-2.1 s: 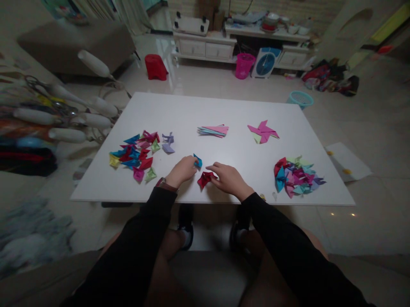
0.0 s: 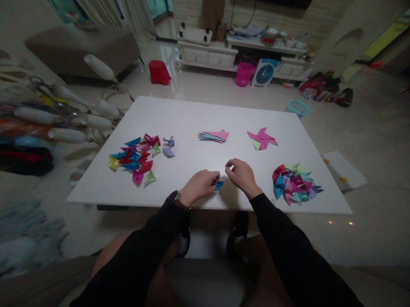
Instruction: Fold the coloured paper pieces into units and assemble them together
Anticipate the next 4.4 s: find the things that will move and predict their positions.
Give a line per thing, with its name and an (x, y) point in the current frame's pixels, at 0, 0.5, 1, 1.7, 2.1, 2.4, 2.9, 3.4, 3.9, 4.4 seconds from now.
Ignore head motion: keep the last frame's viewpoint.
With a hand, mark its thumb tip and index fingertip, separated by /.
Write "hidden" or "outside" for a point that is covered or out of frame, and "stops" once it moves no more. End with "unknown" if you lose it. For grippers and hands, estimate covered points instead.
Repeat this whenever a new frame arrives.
blue folded paper unit: (219, 185) (216, 187) (210, 191) stops
light green folded paper unit: (149, 179) (149, 179) (149, 179) (166, 179) (174, 180) (180, 180) (178, 179) (189, 175) (197, 175) (198, 175)
left hand: (216, 184)/(217, 185) (213, 185)/(213, 187) (196, 168)/(190, 165) (173, 174)/(169, 163) (173, 177)/(176, 166) (178, 172)/(184, 165) (172, 170)/(172, 165) (185, 180)/(189, 178) (193, 175)/(195, 174) (193, 176)/(194, 176)
right hand: (227, 167)/(226, 169) (225, 169)/(223, 171) (225, 170)/(223, 172) (225, 170)/(223, 172) (227, 168)/(225, 171) (224, 170)/(221, 172) (226, 173)/(224, 175) (224, 168)/(222, 171) (226, 177)/(223, 179) (225, 174)/(223, 176)

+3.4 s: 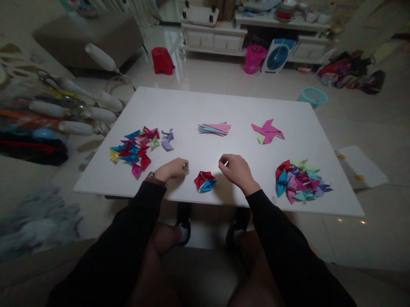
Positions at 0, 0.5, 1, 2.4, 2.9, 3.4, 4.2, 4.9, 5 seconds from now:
light green folded paper unit: (186, 169) (194, 169) (196, 169) (194, 174) stops
red folded paper unit: (145, 161) (145, 161) (145, 161) hidden (195, 157) (178, 184) (189, 184) stops
left hand: (182, 174)/(186, 172) (189, 169)/(192, 169) (191, 170)/(192, 170) (157, 163)/(150, 162) (190, 159)/(195, 160) (173, 184)/(176, 182) (187, 183)/(188, 182) stops
right hand: (221, 163)/(219, 166) (222, 172)/(219, 174) (222, 169)/(220, 171) (217, 171)/(216, 173) (219, 167)/(217, 168) (223, 171)/(221, 172) (221, 171)/(219, 172) stops

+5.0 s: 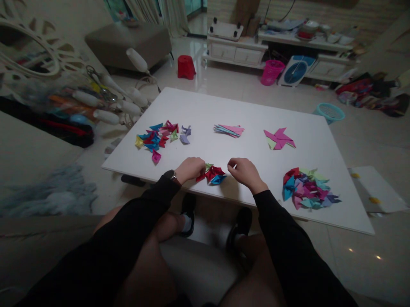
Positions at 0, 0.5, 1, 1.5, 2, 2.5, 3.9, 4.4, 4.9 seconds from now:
magenta folded paper unit: (156, 158) (156, 158) (180, 157) (208, 157) (222, 160) (226, 161) (223, 171) stops
left hand: (199, 172)/(201, 173) (196, 163)/(200, 161) (170, 157)/(164, 154) (204, 156)/(207, 155) (219, 160)/(221, 155) (222, 153)/(226, 148) (175, 148)/(167, 145) (173, 149)/(163, 148) (172, 149)/(164, 149)
right hand: (230, 166)/(228, 168) (229, 167)/(227, 169) (230, 166)/(228, 169) (224, 158)/(222, 159) (221, 161)/(221, 163) (228, 162)/(229, 165) (229, 165)/(228, 166) stops

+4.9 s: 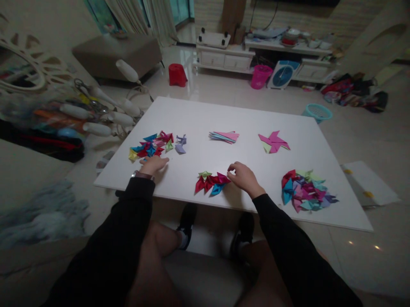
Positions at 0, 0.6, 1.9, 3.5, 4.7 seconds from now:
lavender folded paper unit: (180, 148) (180, 148) (180, 148) hidden (221, 161)
left hand: (168, 160)/(159, 160) (171, 159)/(162, 160) (212, 169)/(209, 173) unknown
right hand: (229, 172)/(229, 173) (229, 173)/(228, 174) (225, 173)/(224, 174) (229, 172)/(228, 173) (226, 164)/(224, 162)

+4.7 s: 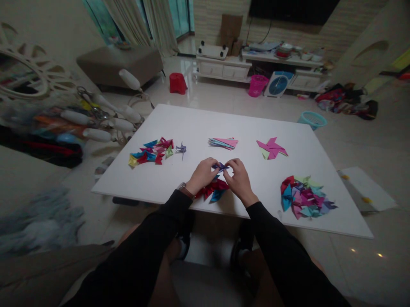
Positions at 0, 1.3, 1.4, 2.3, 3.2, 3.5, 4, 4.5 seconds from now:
lavender folded paper unit: (220, 167) (219, 167) (220, 165) (220, 175) stops
lavender paper crane: (181, 149) (181, 149) (181, 149) (181, 149) (181, 149) (186, 148) (231, 153) (234, 158)
left hand: (219, 168)/(221, 168) (219, 170)/(222, 166) (220, 169)/(223, 164) (211, 169)/(212, 167) (188, 166)/(187, 159) (190, 163)/(186, 154) (218, 173)/(229, 160) (222, 177)/(236, 167)
right hand: (226, 170)/(224, 168) (224, 171)/(222, 172) (225, 170)/(223, 171) (226, 174)/(224, 176) (227, 175)/(226, 177) (230, 173)/(228, 174) (231, 161)/(235, 157) (234, 160)/(235, 162)

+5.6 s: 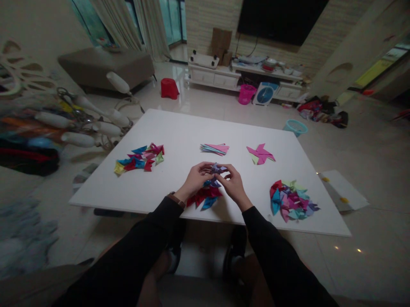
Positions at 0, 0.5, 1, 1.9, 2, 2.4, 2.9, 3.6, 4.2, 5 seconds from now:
lavender paper crane: (216, 169) (218, 170) (217, 169) (216, 172) (216, 171) (216, 174) (217, 173) (222, 175) (258, 184) hidden
right hand: (216, 174)/(217, 167) (218, 172)/(217, 171) (218, 172)/(217, 169) (221, 170)/(222, 165) (220, 170)/(220, 167) (221, 173)/(221, 170) (220, 173)/(221, 169) (219, 178)/(220, 179) (260, 183)/(260, 183) (244, 187)/(241, 179)

